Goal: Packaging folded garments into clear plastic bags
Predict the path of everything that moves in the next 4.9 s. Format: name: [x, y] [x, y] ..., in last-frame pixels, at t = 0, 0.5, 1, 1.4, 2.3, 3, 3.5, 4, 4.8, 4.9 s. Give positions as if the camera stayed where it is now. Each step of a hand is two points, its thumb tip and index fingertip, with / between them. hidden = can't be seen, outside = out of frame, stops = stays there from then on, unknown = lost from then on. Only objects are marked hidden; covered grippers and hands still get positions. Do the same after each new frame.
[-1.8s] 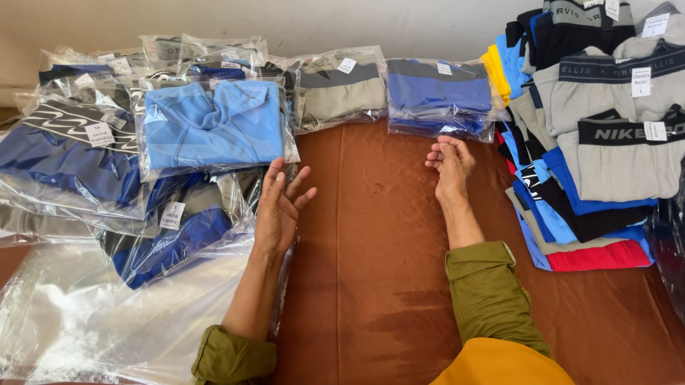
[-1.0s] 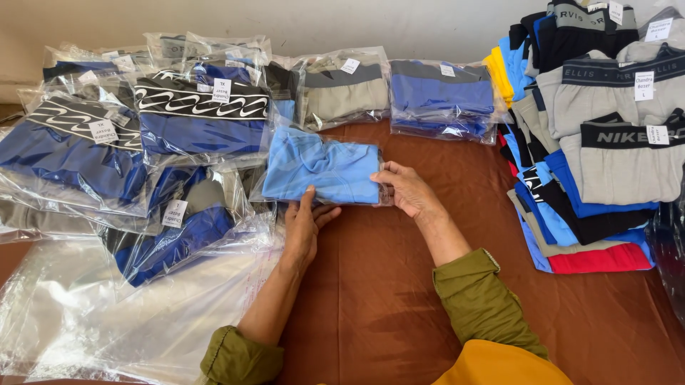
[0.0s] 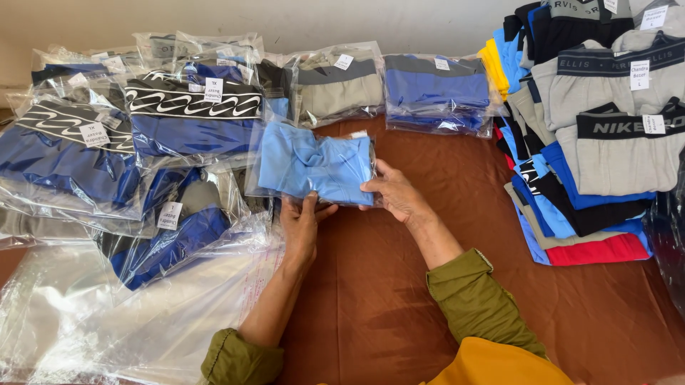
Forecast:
light blue garment in clear bag: [315, 165] [262, 145] [157, 138] [108, 152] [62, 146] [70, 142] stops
blue boxers with dark grey waistband in clear bag: [166, 232] [166, 232] [166, 232] [166, 232] [166, 232] [166, 232] [210, 235] [355, 221] [372, 190] [371, 189]
left hand: [312, 187]/[304, 192] [255, 170]/[248, 165] [153, 166]/[124, 169] [119, 186]/[60, 198] [124, 185]/[109, 181] [229, 221]/[203, 220] [274, 220]/[266, 228] [335, 198]/[332, 190] [332, 203]/[318, 182] [330, 198]/[328, 184]
right hand: [358, 185]/[359, 163] [356, 180]/[353, 168] [358, 178]/[354, 167] [359, 179]/[354, 166] [357, 181]/[351, 172] [321, 211]/[313, 202] [327, 199]/[318, 197] [390, 184]/[388, 174] [428, 152]/[426, 149] [431, 150]/[426, 147]

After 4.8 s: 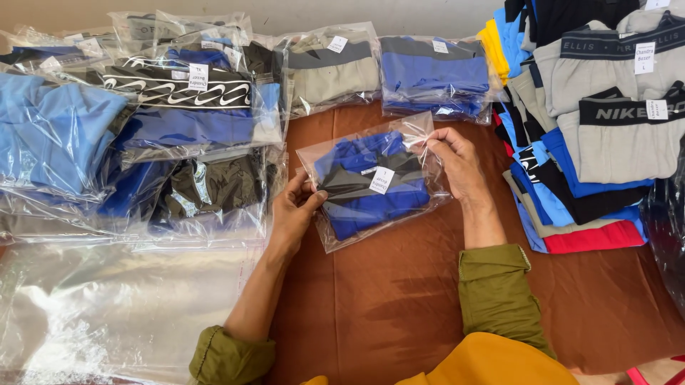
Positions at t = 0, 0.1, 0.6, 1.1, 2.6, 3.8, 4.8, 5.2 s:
blue boxers with dark grey waistband in clear bag: [372, 184] [371, 183] [349, 180] [334, 173] [351, 174] [368, 174] [374, 185] [373, 185]
left hand: [328, 194]/[313, 172] [326, 190]/[323, 174] [307, 176]/[302, 168] [290, 176]/[286, 169] [317, 196]/[285, 157] [311, 201]/[312, 213] [312, 190]/[305, 199] [306, 193]/[307, 195]
right hand: [427, 140]/[424, 137] [431, 138]/[425, 135] [409, 182]/[406, 177] [416, 184]/[403, 157] [414, 159]/[412, 160] [435, 196]/[434, 202] [434, 169]/[431, 172] [440, 172]/[438, 174]

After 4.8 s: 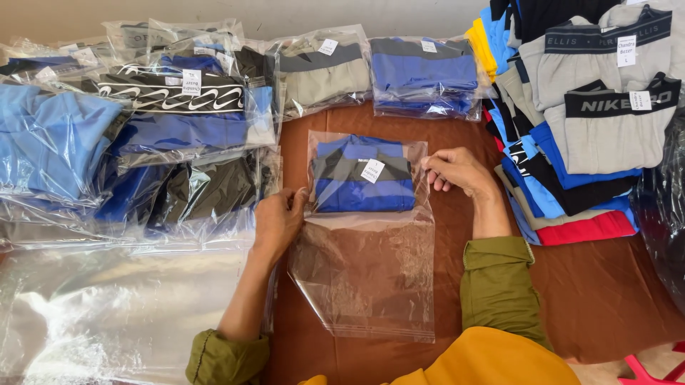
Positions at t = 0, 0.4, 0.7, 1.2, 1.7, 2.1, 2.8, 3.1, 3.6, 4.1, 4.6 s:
blue boxers with dark grey waistband in clear bag: [364, 181] [366, 181] [368, 181] [366, 180] [363, 175] [363, 169] [364, 168] stops
left hand: [307, 191]/[301, 200] [302, 194]/[302, 195] [305, 195]/[303, 200] [303, 194]/[303, 197] [301, 197]/[304, 197] [299, 199]/[301, 197] [304, 205]/[309, 202] [304, 205]/[310, 202] [304, 195]/[307, 190] [310, 201]/[313, 197] [321, 218]/[314, 203]
right hand: [427, 166]/[424, 170] [432, 170]/[431, 171] [427, 152]/[430, 145] [430, 153]/[428, 153] [429, 176]/[423, 177] [426, 185]/[427, 193] [433, 185]/[431, 189] [432, 185]/[430, 187] [436, 180]/[435, 182] [441, 183]/[440, 185] [432, 161]/[430, 164]

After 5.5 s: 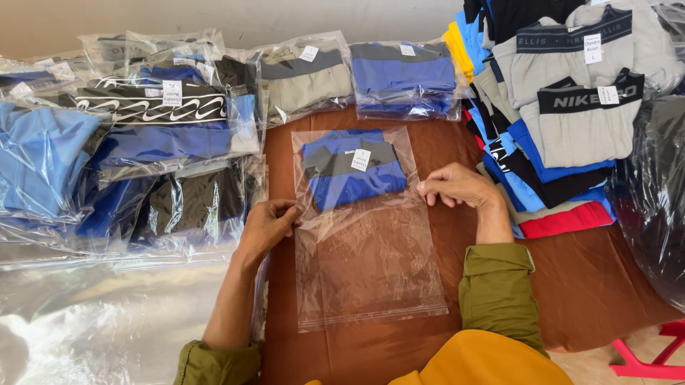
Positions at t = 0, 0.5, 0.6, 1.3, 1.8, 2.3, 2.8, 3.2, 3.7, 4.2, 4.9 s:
blue boxers with dark grey waistband in clear bag: [353, 174] [354, 173] [354, 172] [354, 159] [349, 173] [354, 183] [346, 181] [344, 182] [341, 185] [345, 189] [353, 202]
left hand: [301, 211]/[304, 206] [303, 218]/[306, 210] [303, 213]/[305, 204] [286, 182]/[286, 174] [297, 213]/[300, 206] [301, 205]/[295, 222] [294, 199]/[293, 206] [291, 201]/[283, 201] [281, 204]/[276, 190] [299, 208]/[290, 190] [300, 207]/[272, 177]
right hand: [421, 190]/[421, 197] [420, 194]/[419, 193] [422, 189]/[418, 186] [431, 144]/[429, 141] [426, 182]/[426, 180] [412, 162]/[417, 174] [400, 156]/[397, 155] [398, 161]/[398, 165] [400, 166]/[399, 151] [398, 174]/[399, 176] [408, 166]/[406, 162]

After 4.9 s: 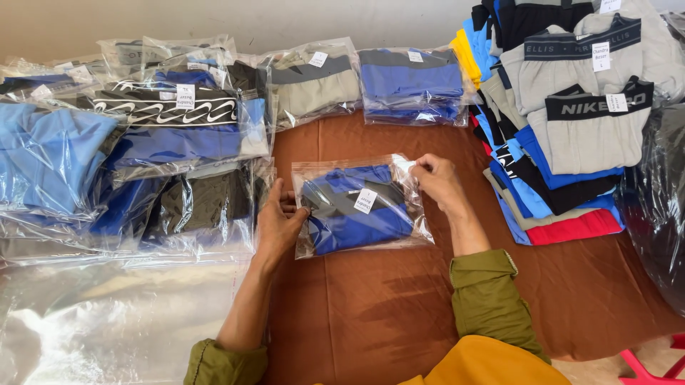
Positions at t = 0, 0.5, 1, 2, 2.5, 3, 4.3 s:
blue boxers with dark grey waistband in clear bag: [359, 206] [362, 203] [356, 196] [339, 167] [333, 163] [326, 175] [190, 126]
left hand: [306, 210]/[279, 180] [307, 204]/[283, 179] [308, 207]/[306, 202] [307, 192]/[299, 192] [300, 183]/[302, 188] [302, 193]/[299, 185] [202, 164]/[180, 160]
right hand: [414, 172]/[412, 168] [416, 167]/[423, 152] [410, 189]/[404, 175] [391, 182]/[389, 147] [393, 185]/[388, 143] [397, 190]/[385, 167] [396, 184]/[385, 167]

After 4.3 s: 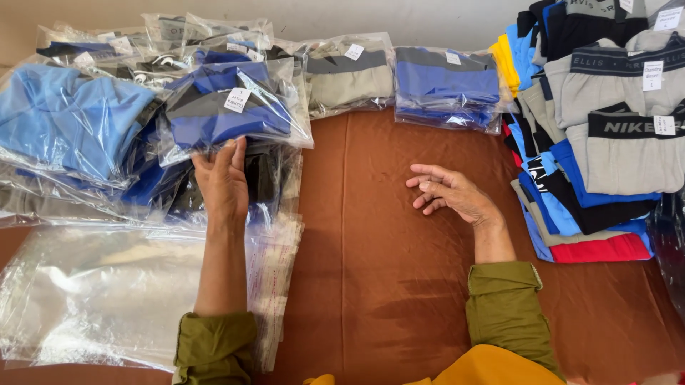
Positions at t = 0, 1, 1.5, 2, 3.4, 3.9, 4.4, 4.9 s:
empty clear plastic bag: hidden hidden hidden hidden [143, 299] [166, 295] [346, 231] [400, 210]
left hand: [232, 146]/[211, 140] [227, 142]/[187, 137] [220, 151]/[141, 158] [276, 154]/[242, 130] [322, 168]/[320, 174] [320, 167]/[318, 177] [335, 181]/[332, 186] [356, 234]/[343, 222]
right hand: [422, 186]/[412, 168] [421, 186]/[411, 169] [420, 186]/[411, 169] [420, 186]/[410, 170] [278, 298]/[267, 286] [286, 281]/[287, 275] [402, 196]/[408, 197] [476, 191]/[480, 190]

